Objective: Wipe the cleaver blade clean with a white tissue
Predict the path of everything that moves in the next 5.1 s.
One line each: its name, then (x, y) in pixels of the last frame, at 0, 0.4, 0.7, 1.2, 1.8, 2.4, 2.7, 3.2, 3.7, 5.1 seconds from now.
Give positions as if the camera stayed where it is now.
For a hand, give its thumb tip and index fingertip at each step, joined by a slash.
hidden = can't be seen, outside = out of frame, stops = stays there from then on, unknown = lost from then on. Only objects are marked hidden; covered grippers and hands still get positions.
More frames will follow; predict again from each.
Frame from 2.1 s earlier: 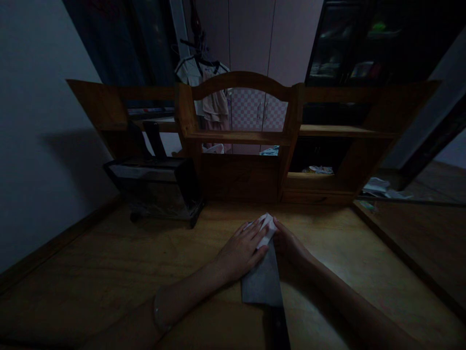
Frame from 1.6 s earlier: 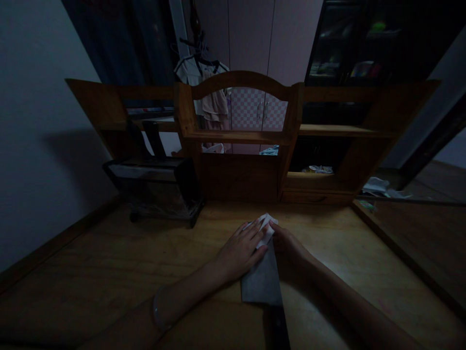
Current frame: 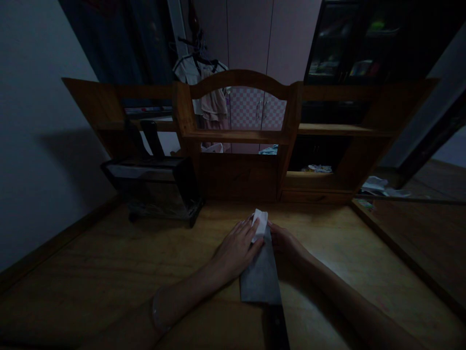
white tissue: (259, 224) (250, 226) (252, 229) (261, 237) stops
left hand: (262, 243)/(260, 221) (256, 233)/(252, 224) (259, 239)/(252, 225) (264, 249)/(264, 236) stops
right hand: (270, 223)/(258, 233) (270, 224)/(256, 234) (270, 223)/(257, 233) (269, 224)/(258, 232) (266, 231)/(257, 235) stops

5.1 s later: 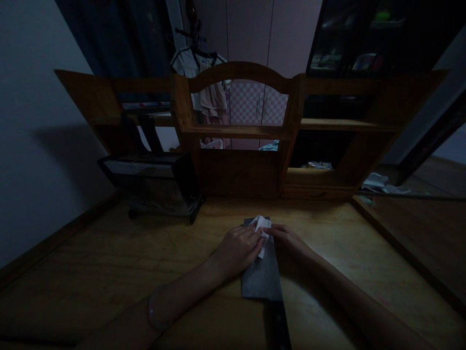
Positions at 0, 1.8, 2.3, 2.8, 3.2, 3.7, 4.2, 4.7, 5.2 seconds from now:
white tissue: (263, 232) (262, 233) (262, 232) (263, 232) (259, 232) (269, 230) (268, 233) (261, 223) (250, 219)
left hand: (263, 243)/(264, 235) (263, 244)/(263, 236) (263, 244)/(264, 235) (263, 243)/(264, 236) (260, 237)/(259, 232) (269, 250)/(270, 222) (270, 250)/(269, 225) (265, 242)/(261, 216) (260, 234)/(248, 214)
right hand: (266, 229)/(257, 229) (264, 231)/(257, 230) (264, 231)/(259, 234) (264, 231)/(258, 231) (266, 227)/(261, 233) (273, 219)/(259, 225) (281, 212)/(259, 227) stops

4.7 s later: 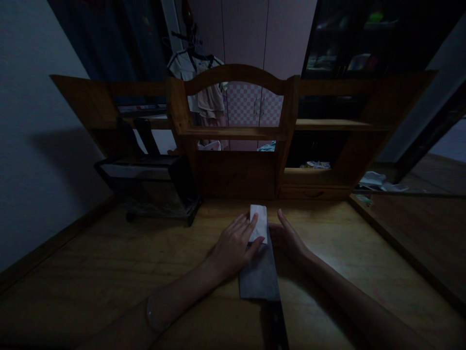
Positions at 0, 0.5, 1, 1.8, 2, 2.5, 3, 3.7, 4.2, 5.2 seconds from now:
white tissue: (258, 224) (247, 220) (255, 226) (253, 222) stops
left hand: (263, 243)/(259, 217) (258, 235)/(246, 215) (265, 243)/(256, 220) (263, 241)/(253, 218) (262, 239)/(251, 217) stops
right hand: (279, 212)/(256, 230) (279, 212)/(256, 230) (278, 212)/(256, 230) (276, 213)/(256, 231) (276, 214)/(256, 231) (274, 215)/(256, 231) (270, 218)/(258, 231) (268, 223)/(256, 231) unknown

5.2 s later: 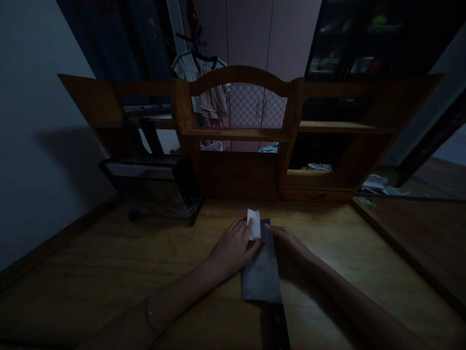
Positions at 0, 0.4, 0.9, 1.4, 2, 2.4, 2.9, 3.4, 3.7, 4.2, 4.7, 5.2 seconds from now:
white tissue: (253, 225) (254, 225) (253, 225) (247, 222) (267, 230) (256, 224) (264, 223) (256, 222) (252, 222) (252, 222) (252, 223) hidden
left hand: (261, 243)/(254, 220) (261, 245)/(255, 221) (260, 245)/(255, 221) (259, 236)/(247, 217) (271, 255)/(269, 226) (264, 243)/(258, 222) (269, 248)/(264, 218) (263, 241)/(258, 220) (262, 239)/(253, 218) stops

